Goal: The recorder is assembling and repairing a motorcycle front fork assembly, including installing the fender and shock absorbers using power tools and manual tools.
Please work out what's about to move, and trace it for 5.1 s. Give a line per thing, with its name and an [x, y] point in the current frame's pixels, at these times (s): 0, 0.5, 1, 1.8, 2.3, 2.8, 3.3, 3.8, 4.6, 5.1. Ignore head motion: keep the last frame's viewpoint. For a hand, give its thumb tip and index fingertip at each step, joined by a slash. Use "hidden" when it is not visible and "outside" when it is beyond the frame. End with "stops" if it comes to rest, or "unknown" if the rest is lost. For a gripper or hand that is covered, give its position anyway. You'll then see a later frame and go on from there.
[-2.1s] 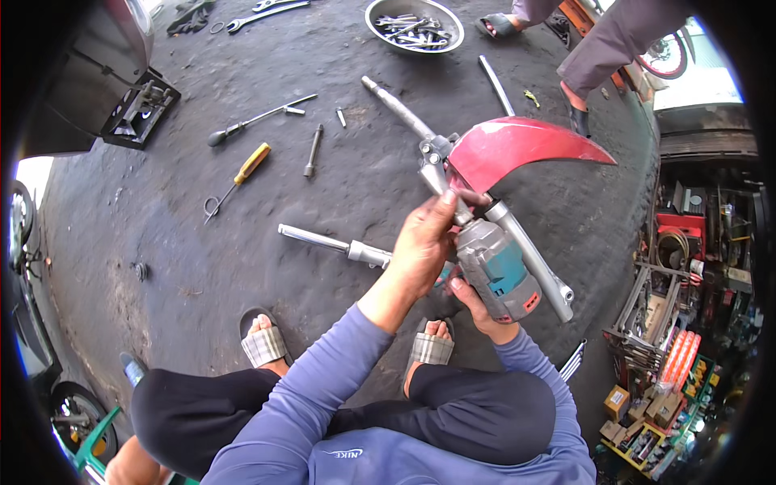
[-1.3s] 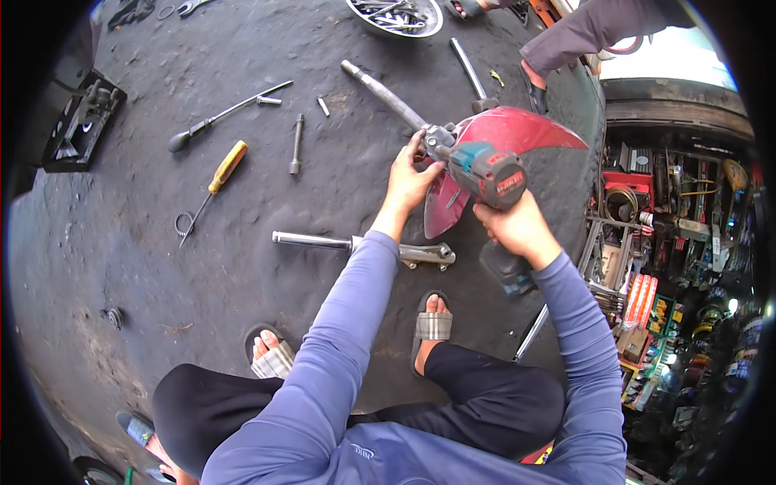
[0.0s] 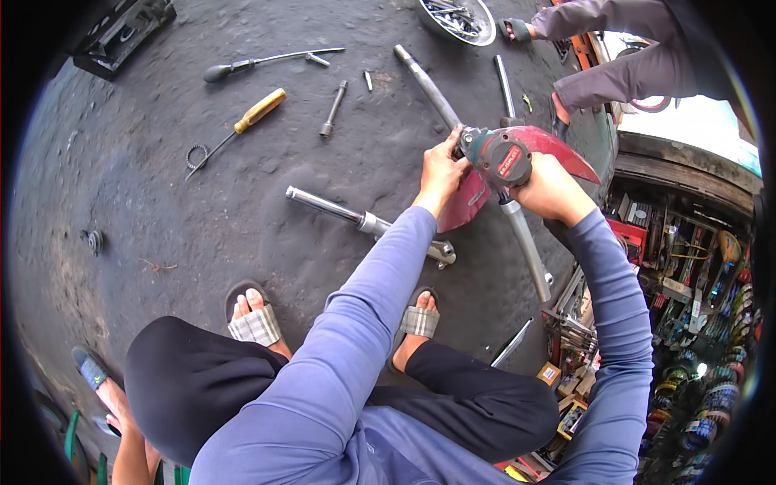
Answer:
teal cordless impact wrench: [498, 156] [496, 156] [495, 133] [495, 147] [487, 138] [492, 139] [490, 141] [491, 138] [494, 154] [498, 156]
left hand: [473, 158]/[460, 127] [469, 163]/[466, 135] [470, 146]/[474, 129] [477, 164]/[475, 133] [475, 162]/[469, 131] [477, 163]/[475, 140] [476, 165]/[470, 132] [463, 149]/[472, 127] [473, 163]/[465, 131] [476, 165]/[466, 132]
right hand: [514, 183]/[515, 174] [512, 181]/[515, 172] [515, 166]/[513, 153] [515, 168]/[510, 153] [518, 162]/[513, 152] [522, 161]/[518, 150] [517, 163]/[516, 153] [522, 163]/[521, 151] [507, 176]/[512, 166] [515, 177]/[518, 168]

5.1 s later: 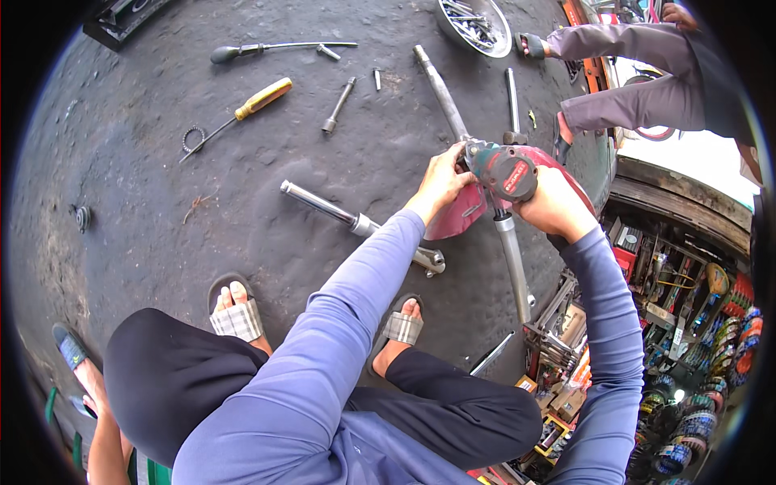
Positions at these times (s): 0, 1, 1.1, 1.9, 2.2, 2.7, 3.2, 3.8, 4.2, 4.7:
teal cordless impact wrench: [504, 173] [560, 313] [554, 303] [554, 294] stops
fork assembly with red fender: [473, 201] [531, 176] [531, 176] [491, 146] [469, 147] [406, 342] [195, 366] [192, 276] stops
left hand: [476, 177]/[470, 143] [568, 304]/[579, 297] [546, 281]/[549, 276] [466, 167]/[470, 125] [460, 181]/[432, 132] outside/[311, 438] outside [145, 276]/[177, 249] [177, 304]/[177, 237] [186, 289]/[157, 238]
right hand: [516, 195]/[520, 186] [534, 300]/[542, 298] [529, 288]/[536, 287] [502, 201]/[496, 187] [514, 163]/[512, 152] [495, 240]/[502, 207] [233, 421]/[194, 403] [195, 363]/[169, 339] [309, 316]/[298, 298] [394, 253]/[392, 248]

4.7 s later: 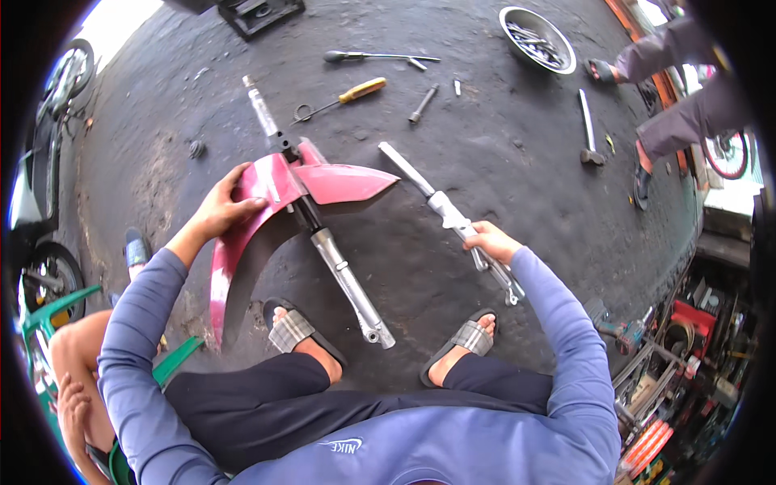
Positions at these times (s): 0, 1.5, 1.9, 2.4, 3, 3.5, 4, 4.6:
fork assembly with red fender: [267, 194] [272, 199] [273, 188] [267, 198] [261, 201] [268, 203] [273, 211] [276, 203]
silver fork shock absorber leg: [451, 218] [359, 268] [351, 262] [347, 268] [331, 260] [340, 257] [333, 249] [334, 251]
left hand: [261, 200]/[253, 165] [276, 142]/[281, 129] [274, 134]/[279, 124] [272, 142]/[280, 132] [266, 147]/[274, 135] [288, 172]/[279, 131] [301, 215]/[282, 130] [305, 217]/[294, 130]
right hand: [462, 245]/[462, 242] [369, 306]/[391, 292] [355, 303]/[380, 289] [353, 301]/[375, 289] [342, 304]/[363, 284] [351, 294]/[371, 276] [346, 283]/[363, 264] [364, 287]/[373, 273]

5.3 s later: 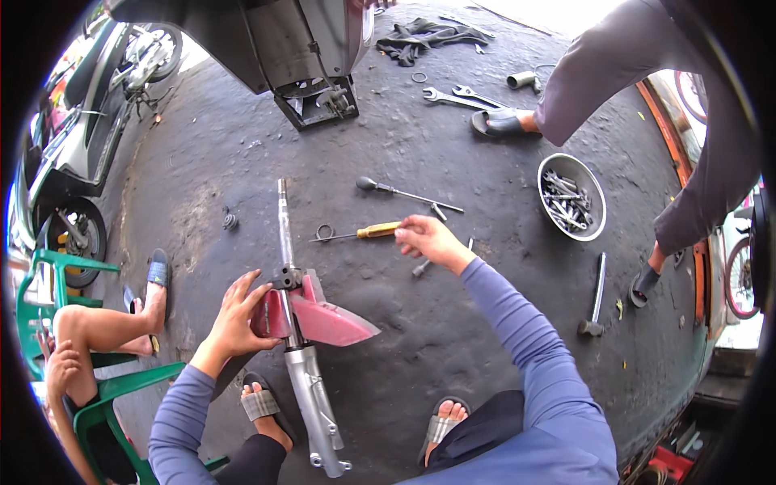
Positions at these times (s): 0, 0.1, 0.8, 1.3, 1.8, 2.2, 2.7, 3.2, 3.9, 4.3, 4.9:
fork assembly with red fender: [279, 315] [281, 315] [275, 319] [264, 322] [249, 344] [244, 346] [238, 350] [239, 352] [263, 315] [261, 318] [256, 330]
silver fork shock absorber leg: [303, 376] [303, 376] [303, 376] [303, 376] [326, 388] [331, 385] [328, 393] [318, 395] stops
long steel axle bolt: [467, 27] [467, 27] [467, 27] [389, 252] outside outside outside [265, 477] [257, 475] [260, 474] [266, 474]
left hand: [276, 342]/[271, 286] [275, 346]/[261, 298] [280, 343]/[256, 320] [256, 350]/[231, 331] [333, 465]/[327, 434] [350, 465]/[348, 435] [350, 467]/[339, 430] [341, 459]/[335, 428] [346, 418]/[352, 418] [343, 423]/[346, 417] [345, 438]/[347, 430]
right hand: [398, 232]/[399, 232] [398, 196]/[396, 197] [532, 89]/[513, 87] [499, 138]/[478, 135] [347, 475]/[334, 471] [340, 468]/[324, 461] outside/[316, 480] [345, 479]/[326, 464] [335, 482]/[326, 467] [337, 481]/[326, 468] [343, 479]/[328, 468]

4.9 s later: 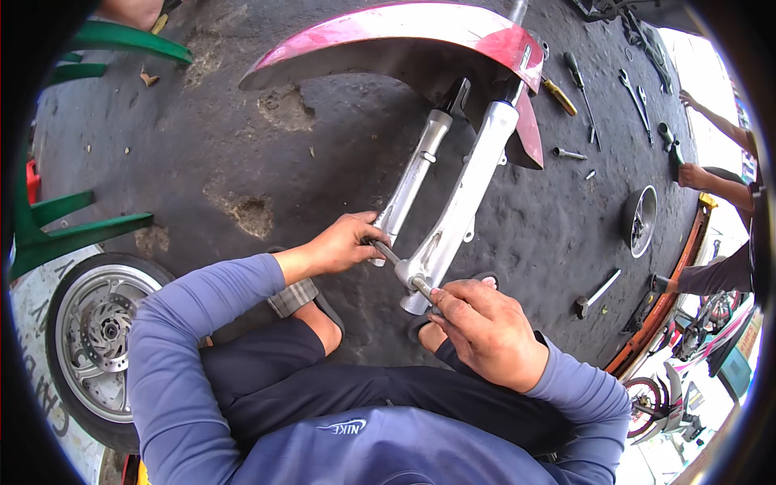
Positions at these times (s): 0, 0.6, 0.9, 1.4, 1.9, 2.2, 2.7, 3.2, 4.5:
fork assembly with red fender: [461, 46] [464, 45] [460, 44] [466, 46] [464, 45] [462, 40] [462, 43] [465, 43] [410, 59]
long steel axle bolt: [417, 283] [416, 282] [415, 281] [399, 259] [394, 257] [388, 254] [390, 255] [390, 254] hidden
left hand: [377, 253]/[388, 243] [374, 243]/[384, 212] [406, 213]/[401, 220] [411, 221]/[403, 226] [405, 212]/[401, 229] [403, 206]/[397, 228] [406, 207]/[397, 228] [407, 205]/[396, 229] [369, 150]/[367, 156]
right hand: [440, 322]/[438, 297] [434, 322]/[437, 296] [431, 322]/[433, 296] [433, 319]/[431, 292] [438, 310]/[445, 294] [436, 300]/[435, 278] [443, 320]/[435, 283] [442, 308]/[434, 280] [587, 168]/[591, 163]

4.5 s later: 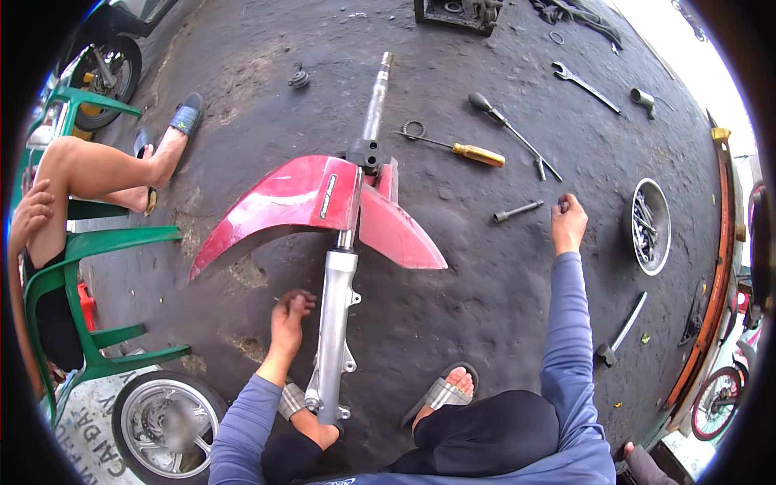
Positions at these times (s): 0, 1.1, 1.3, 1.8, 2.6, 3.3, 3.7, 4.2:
fork assembly with red fender: [318, 200] [321, 200] [313, 200] [319, 200] [323, 198] [320, 177] [320, 170] [319, 156]
silver fork shock absorber leg: [336, 303] [339, 302] [334, 303] [340, 300] [336, 305] [340, 299] [337, 298] [321, 289]
short steel bolt: [564, 205] [375, 138] [358, 140] [379, 139] [379, 139] hidden hidden hidden
short steel bolt: [541, 169] [541, 169] [541, 169] [537, 162] [373, 150] hidden hidden hidden
left hand: [304, 295]/[314, 294] [345, 235]/[361, 243] [340, 236]/[357, 243] [347, 233]/[363, 243] [350, 232]/[364, 244] [347, 220]/[361, 230] [345, 216]/[361, 227] [323, 204]/[341, 218]
right hand: [555, 206]/[559, 197] [376, 139]/[390, 131] [365, 151]/[386, 141] [537, 154]/[541, 149] [389, 154]/[389, 140] [366, 145]/[385, 124] [370, 142]/[390, 119] [402, 321]/[419, 304]

